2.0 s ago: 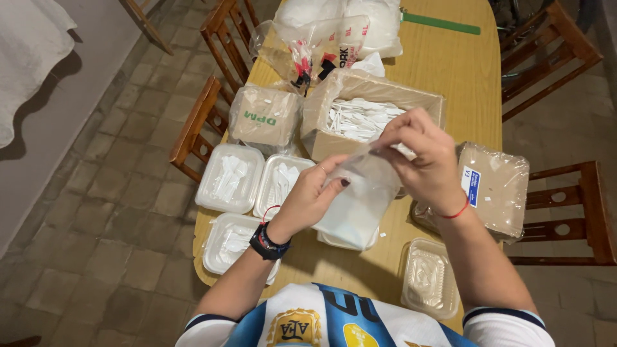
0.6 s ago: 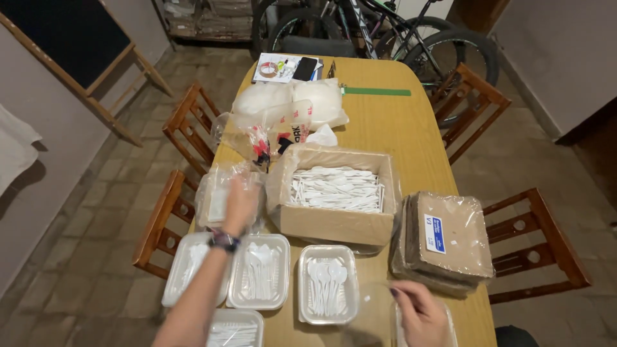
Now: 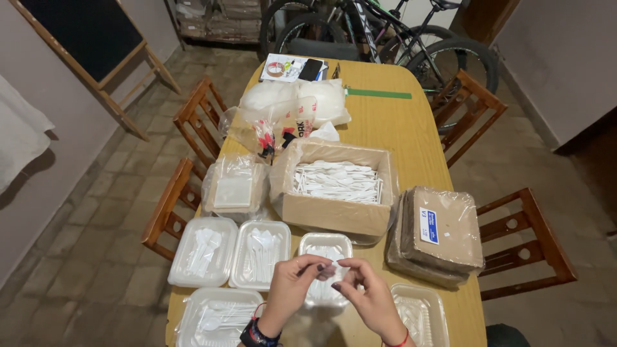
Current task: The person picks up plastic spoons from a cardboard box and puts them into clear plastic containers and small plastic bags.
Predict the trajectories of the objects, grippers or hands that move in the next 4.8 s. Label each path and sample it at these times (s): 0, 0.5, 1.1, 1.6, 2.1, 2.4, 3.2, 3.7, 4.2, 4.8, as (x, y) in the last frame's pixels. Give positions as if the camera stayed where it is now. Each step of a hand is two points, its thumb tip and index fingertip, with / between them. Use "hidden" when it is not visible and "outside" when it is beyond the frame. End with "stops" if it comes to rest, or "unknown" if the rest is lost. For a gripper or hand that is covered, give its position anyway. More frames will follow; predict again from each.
small clear plastic bag: (326, 285) (335, 286) (341, 279) (337, 233) (335, 237) (335, 238) (338, 287) (327, 320) (329, 319) (335, 302)
left hand: (321, 265)/(328, 262) (338, 268)/(335, 268) (339, 264)/(347, 256) (294, 237)/(296, 220) (278, 231)/(281, 227) (283, 238)/(288, 231) (336, 284)/(357, 273) (331, 300)/(345, 292) (341, 313)/(339, 299) (334, 291)/(345, 275)
right hand: (340, 283)/(343, 265) (359, 272)/(352, 267) (356, 275)/(356, 272) (380, 258)/(377, 257) (392, 250)/(389, 239) (391, 251)/(387, 243) (352, 263)/(358, 268) (345, 295)/(358, 293) (346, 284)/(343, 285) (338, 289)/(341, 283)

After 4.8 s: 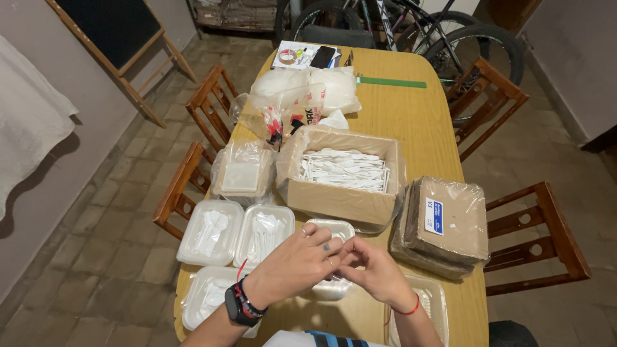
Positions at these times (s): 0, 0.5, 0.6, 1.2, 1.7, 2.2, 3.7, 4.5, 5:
small clear plastic bag: (333, 280) (332, 265) (332, 264) (328, 247) (324, 238) (330, 235) (308, 221) (250, 210) (252, 207)
bunch of white plastic spoons: (322, 258) (322, 258) (322, 258) (322, 258) (322, 258) (322, 258) (322, 258) (322, 258) (306, 244)
left hand: (331, 268)/(343, 253) (321, 258)/(320, 254) (322, 263)/(325, 253) (324, 254)/(321, 247) (316, 251)/(320, 242) (318, 238)/(325, 223) (303, 234)/(313, 212) (238, 219)/(244, 194) (247, 227)/(254, 205)
right hand: (338, 269)/(341, 263) (336, 261)/(343, 247) (335, 261)/(342, 246) (329, 258)/(332, 249) (335, 252)/(328, 245) (341, 245)/(339, 238) (320, 244)/(310, 233) (352, 252)/(352, 253) (309, 263)/(344, 239)

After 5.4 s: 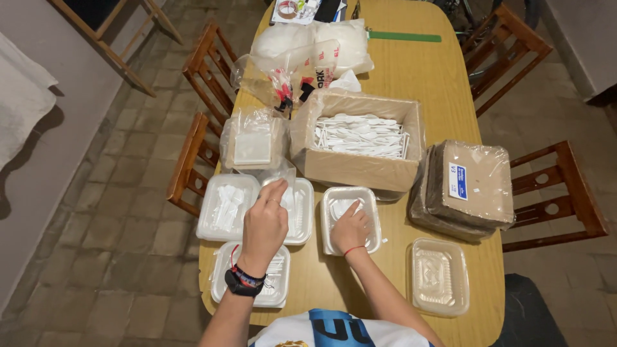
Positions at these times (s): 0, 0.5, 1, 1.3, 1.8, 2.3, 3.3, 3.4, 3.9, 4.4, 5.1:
small clear plastic bag: (282, 181) (294, 189) (326, 185) (343, 186) (348, 188) (352, 187) (354, 187) (354, 186) (359, 194) (354, 195) (351, 199)
bunch of white plastic spoons: (343, 212) (344, 212) (405, 193) (426, 175) (394, 167) (390, 162) (383, 160) (379, 161) (376, 171) (373, 183) (355, 198)
left hand: (276, 206)/(285, 183) (285, 209)/(297, 191) (315, 189)/(325, 178) (332, 187)/(341, 174) (344, 186)/(348, 170) (346, 187)/(348, 168) (353, 190)/(353, 172) (351, 188)/(350, 172) (351, 183)/(357, 172) (348, 181)/(356, 169) (343, 183)/(355, 175)
right hand: (336, 227)/(361, 202) (351, 218)/(358, 207) (384, 193)/(379, 176) (398, 158)/(399, 141) (370, 152)/(381, 140) (370, 146)/(376, 144) (364, 150)/(376, 143) (362, 153)/(372, 148) (361, 167)/(369, 150) (359, 187)/(363, 163) (371, 201)/(366, 192)

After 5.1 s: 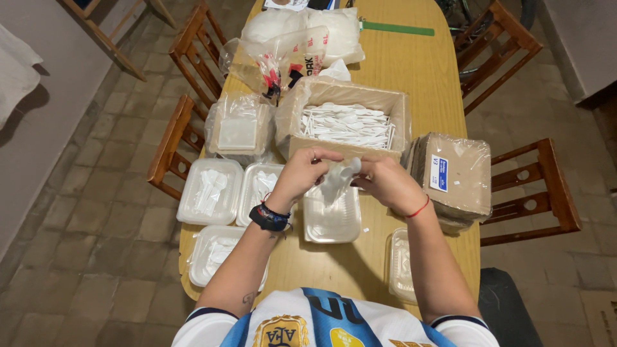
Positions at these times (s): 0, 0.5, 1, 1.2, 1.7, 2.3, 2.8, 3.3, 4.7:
small clear plastic bag: (335, 183) (332, 183) (346, 193) (344, 202) (331, 198) (326, 206) (326, 205) (322, 194) (322, 194)
bunch of white plastic spoons: (337, 180) (332, 185) (347, 199) (345, 205) (331, 205) (326, 208) (326, 205) (319, 193) (319, 193)
whitish stack of plastic containers: (332, 210) (332, 210) (332, 210) (332, 210) (332, 210) (332, 210) (328, 209) (327, 209) (314, 195)
wrapped brown package with blue label: (447, 180) (447, 180) (447, 180) (447, 180) (447, 180) (447, 180) (447, 180) (447, 180) (448, 164)
left hand: (328, 168)/(341, 160) (324, 164)/(342, 150) (333, 184)/(333, 149) (340, 192)/(340, 174) (320, 182)/(319, 180) (311, 191)/(308, 175) (311, 235)/(299, 212) (308, 239)/(306, 235) (401, 182)/(401, 189)
right hand: (354, 186)/(350, 176) (352, 177)/(356, 144) (358, 168)/(352, 169) (359, 165)/(353, 168) (338, 202)/(339, 196) (336, 207)/(341, 192) (329, 230)/(330, 214) (351, 216)/(357, 207) (479, 190)/(471, 183)

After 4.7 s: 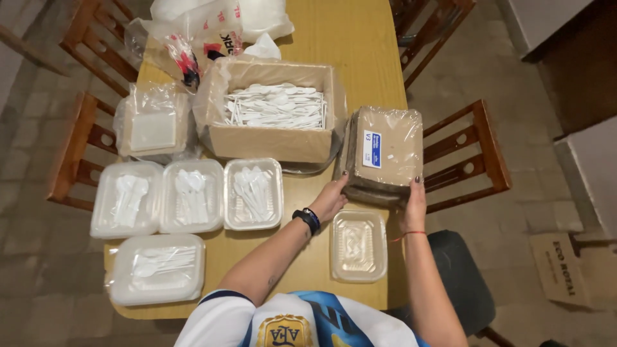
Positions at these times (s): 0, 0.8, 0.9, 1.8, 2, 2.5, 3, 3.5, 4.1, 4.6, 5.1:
wrapped brown package with blue label: (383, 154) (384, 122) (383, 132) stops
clear plastic container: (359, 246) (359, 246) (359, 246) (317, 234) (307, 231) (272, 189) (273, 191) (292, 181) (309, 184) (324, 189) (355, 179)
clear plastic container: hidden hidden hidden hidden hidden hidden hidden hidden hidden (295, 203) (321, 194)
left hand: (343, 174)/(347, 180) (348, 173)/(346, 165) (338, 203)/(333, 188) (293, 256)/(298, 210) (292, 263)/(282, 204) (265, 209)/(253, 172) (277, 250)/(243, 171) (294, 277)/(288, 266) (289, 273)/(292, 268) (300, 255)/(298, 254) (295, 230)/(294, 229)
right hand: (416, 178)/(411, 170) (416, 158)/(420, 155) (401, 190)/(407, 192) (325, 231)/(322, 217) (315, 225)/(312, 211) (286, 274)/(288, 253) (289, 275)/(289, 261) (301, 263)/(304, 250) (294, 275)/(301, 262) (305, 255)/(311, 247) (363, 224)/(371, 216)

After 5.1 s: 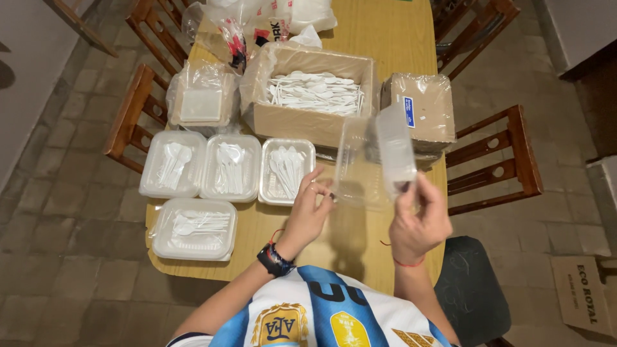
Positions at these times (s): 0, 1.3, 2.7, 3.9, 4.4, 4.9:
clear plastic container: (396, 147) (348, 157) (352, 159) (446, 152) (400, 146) (388, 145)
clear plastic container: (360, 164) (349, 190) stops
clear plastic container: hidden (344, 157) (348, 159) (350, 191) stops
clear plastic container: hidden hidden hidden (443, 152) (398, 146) (369, 144)
left hand: (330, 196)/(329, 196) (347, 202)/(348, 195) (344, 206)/(346, 204) (323, 210)/(326, 211) (351, 198)/(350, 195) (358, 196)/(356, 188)
right hand: (405, 183)/(415, 174) (354, 207)/(367, 183) (353, 211)/(363, 190) (446, 195)/(469, 190) (399, 195)/(419, 184) (356, 204)/(367, 192)

